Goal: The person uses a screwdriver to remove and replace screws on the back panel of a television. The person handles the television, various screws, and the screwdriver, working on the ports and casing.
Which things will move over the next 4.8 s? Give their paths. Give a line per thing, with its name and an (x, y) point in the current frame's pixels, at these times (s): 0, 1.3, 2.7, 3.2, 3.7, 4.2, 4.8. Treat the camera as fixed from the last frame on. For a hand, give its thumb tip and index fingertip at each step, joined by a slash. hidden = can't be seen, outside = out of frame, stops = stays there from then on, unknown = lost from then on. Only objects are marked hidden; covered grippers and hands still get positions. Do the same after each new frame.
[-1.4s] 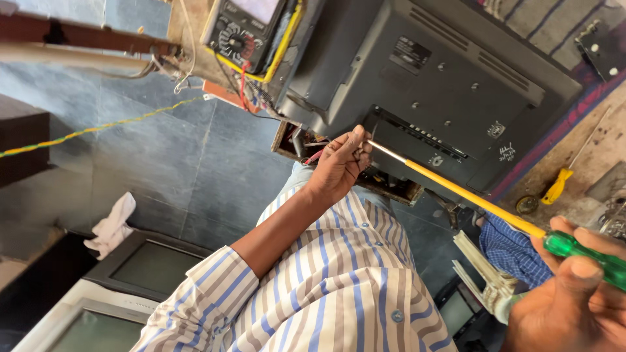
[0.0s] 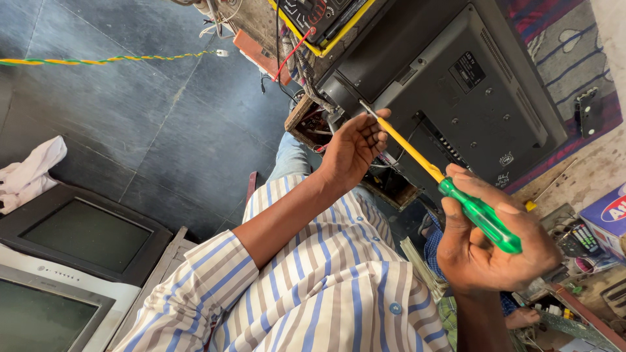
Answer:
green-handled screwdriver with yellow shaft: (440, 179) (433, 158) (419, 156) (487, 201) (487, 236) (486, 271) (491, 297)
small dark screw: hidden hidden hidden (337, 116) (352, 131) (380, 146) (393, 171)
left hand: (363, 113)/(387, 113) (378, 135)/(389, 113) (315, 116)/(322, 111) (318, 115)/(330, 114) (347, 119)/(351, 131) (372, 138)/(378, 146) (392, 161)/(392, 175)
right hand: (454, 193)/(506, 182) (423, 165)/(496, 146) (415, 154)/(464, 158) (515, 223)/(568, 224) (530, 264)/(574, 273) (511, 307)/(544, 320) (511, 324)/(536, 337)

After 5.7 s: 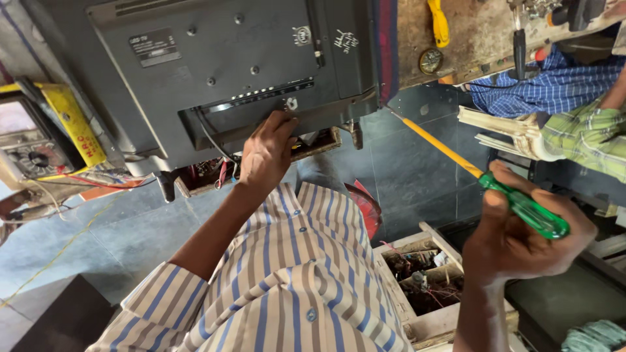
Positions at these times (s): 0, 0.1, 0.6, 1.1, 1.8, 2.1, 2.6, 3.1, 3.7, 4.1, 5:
green-handled screwdriver with yellow shaft: (477, 173) (477, 172) (456, 152) (431, 83) (425, 38) (421, 40) (405, 26) (409, 4) (376, 62) (467, 32) (482, 64)
small dark screw: (387, 108) (388, 106) (357, 73) (331, 33) (324, 34) hidden hidden hidden hidden hidden hidden
left hand: (293, 140)/(295, 122) (294, 139)/(296, 121) (295, 140)/(296, 122) (291, 140)/(292, 120) (314, 96)/(310, 75) (387, 55)/(384, 29) (370, 37)/(390, 18) (362, 42)/(377, 7) (364, 66)/(367, 34) (350, 59)/(380, 34) (428, 6)/outside
right hand: (500, 194)/(542, 198) (499, 194)/(537, 200) (481, 172)/(521, 175) (447, 95)/(492, 92) (428, 49)/outside (406, 46)/outside (372, 28)/outside (419, 25)/outside (400, 51)/outside (419, 83)/(458, 44) (456, 140)/(505, 109)

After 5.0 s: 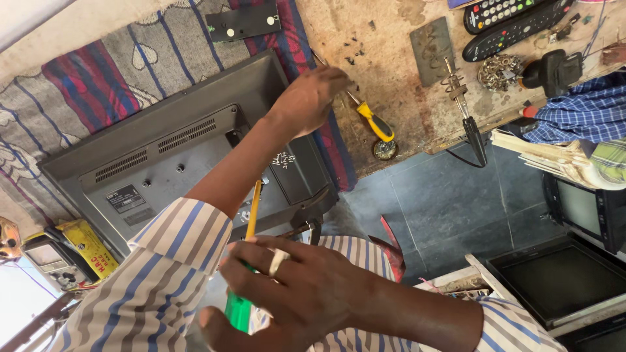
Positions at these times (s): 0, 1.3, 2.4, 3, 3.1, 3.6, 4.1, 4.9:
green-handled screwdriver with yellow shaft: (249, 237) (244, 234) (260, 223) (260, 218) (259, 221) (259, 206) (237, 179) (422, 306)
left hand: (323, 100)/(351, 81) (338, 51)/(341, 39) (331, 23)/(328, 23) (345, 49)/(344, 33) (335, 51)/(347, 34) (240, 86)/(239, 91) (220, 201)/(225, 197) (296, 205)/(301, 211)
right hand: (230, 310)/(206, 317) (252, 324)/(217, 277) (244, 252)/(233, 261) (240, 273)/(225, 274) (250, 279)/(239, 280) (281, 216)/(275, 197) (251, 181)/(280, 177) (449, 340)/outside

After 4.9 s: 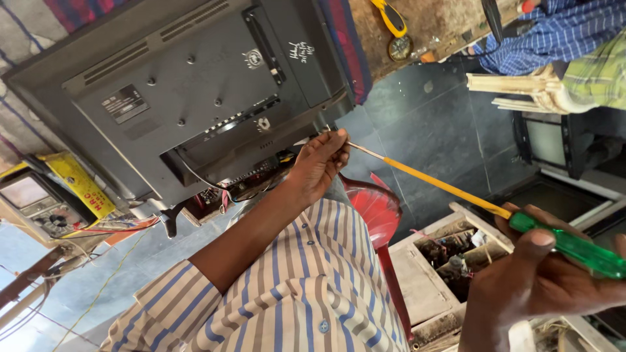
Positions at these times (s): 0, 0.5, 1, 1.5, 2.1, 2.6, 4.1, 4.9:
green-handled screwdriver with yellow shaft: (499, 211) (529, 224) (503, 212) (464, 188) (470, 162) (456, 154) (462, 139) (466, 128)
small dark screw: (346, 142) (379, 144) (397, 133) (390, 126) (391, 119) hidden hidden hidden
left hand: (341, 133)/(344, 141) (372, 141)/(376, 145) (397, 145)/(402, 147) (395, 142)/(399, 147) (398, 155)/(405, 147) (366, 169)/(372, 169) (319, 184)/(325, 182) (313, 178)/(320, 182)
right hand: (539, 234)/(601, 244) (574, 259)/(620, 264) (547, 231)/(599, 245) (484, 202)/(533, 216) (485, 179)/(538, 180) (452, 164)/(520, 157) (463, 144)/(524, 129) (483, 140)/(525, 130)

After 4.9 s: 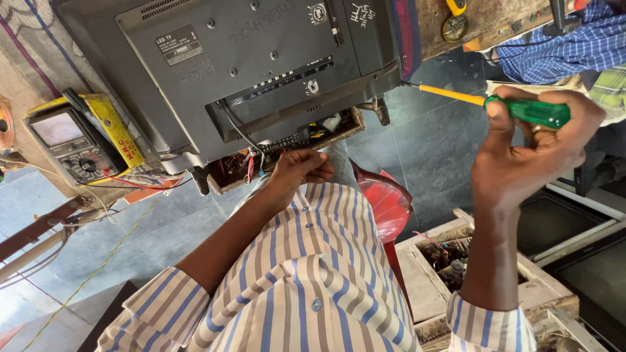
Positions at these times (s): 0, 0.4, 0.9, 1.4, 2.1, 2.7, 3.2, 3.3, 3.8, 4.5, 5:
green-handled screwdriver with yellow shaft: (482, 101) (489, 159) (416, 198) (398, 200) (368, 195) (364, 187) (346, 151) (341, 146) (335, 149) (327, 151) (317, 147)
left hand: (322, 156)/(328, 162) (322, 141)/(328, 148) (320, 131)/(325, 137) (321, 129)/(327, 134) (321, 135)/(325, 130) (320, 134)/(326, 128) (274, 195)/(283, 191) (274, 201)/(282, 198) (280, 199)/(283, 190) (264, 169)/(264, 166) (255, 142)/(261, 144)
right hand: (498, 113)/(541, 103) (518, 170)/(575, 174) (438, 207)/(472, 216) (412, 212)/(444, 216) (376, 219)/(393, 213) (372, 201)/(393, 198) (352, 159)/(375, 139) (349, 156)/(363, 134) (332, 154)/(345, 128) (329, 154)/(330, 126) (324, 146)/(334, 129)

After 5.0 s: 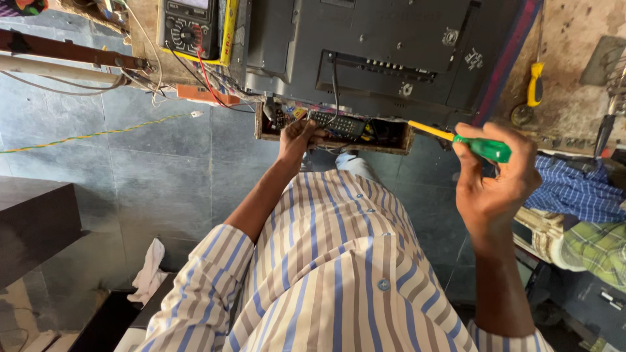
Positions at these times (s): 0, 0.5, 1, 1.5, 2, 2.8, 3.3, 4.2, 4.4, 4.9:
green-handled screwdriver with yellow shaft: (453, 138) (450, 141) (446, 140) (451, 133) (450, 136) (427, 185) (385, 175) (341, 158) (338, 156) (329, 149)
left hand: (312, 122)/(315, 127) (315, 118)/(318, 123) (317, 118)/(320, 116) (317, 117)/(319, 115) (316, 117)/(318, 118) (315, 114)/(317, 124) (316, 116)/(317, 124) (320, 115)/(325, 112) stops
right hand: (455, 141)/(495, 126) (452, 139)/(496, 135) (448, 139)/(500, 125) (454, 137)/(503, 132) (453, 139)/(509, 131) (450, 195)/(497, 200) (395, 186)/(431, 189) (339, 175)/(357, 176) (338, 173)/(355, 174) (330, 169)/(343, 167)

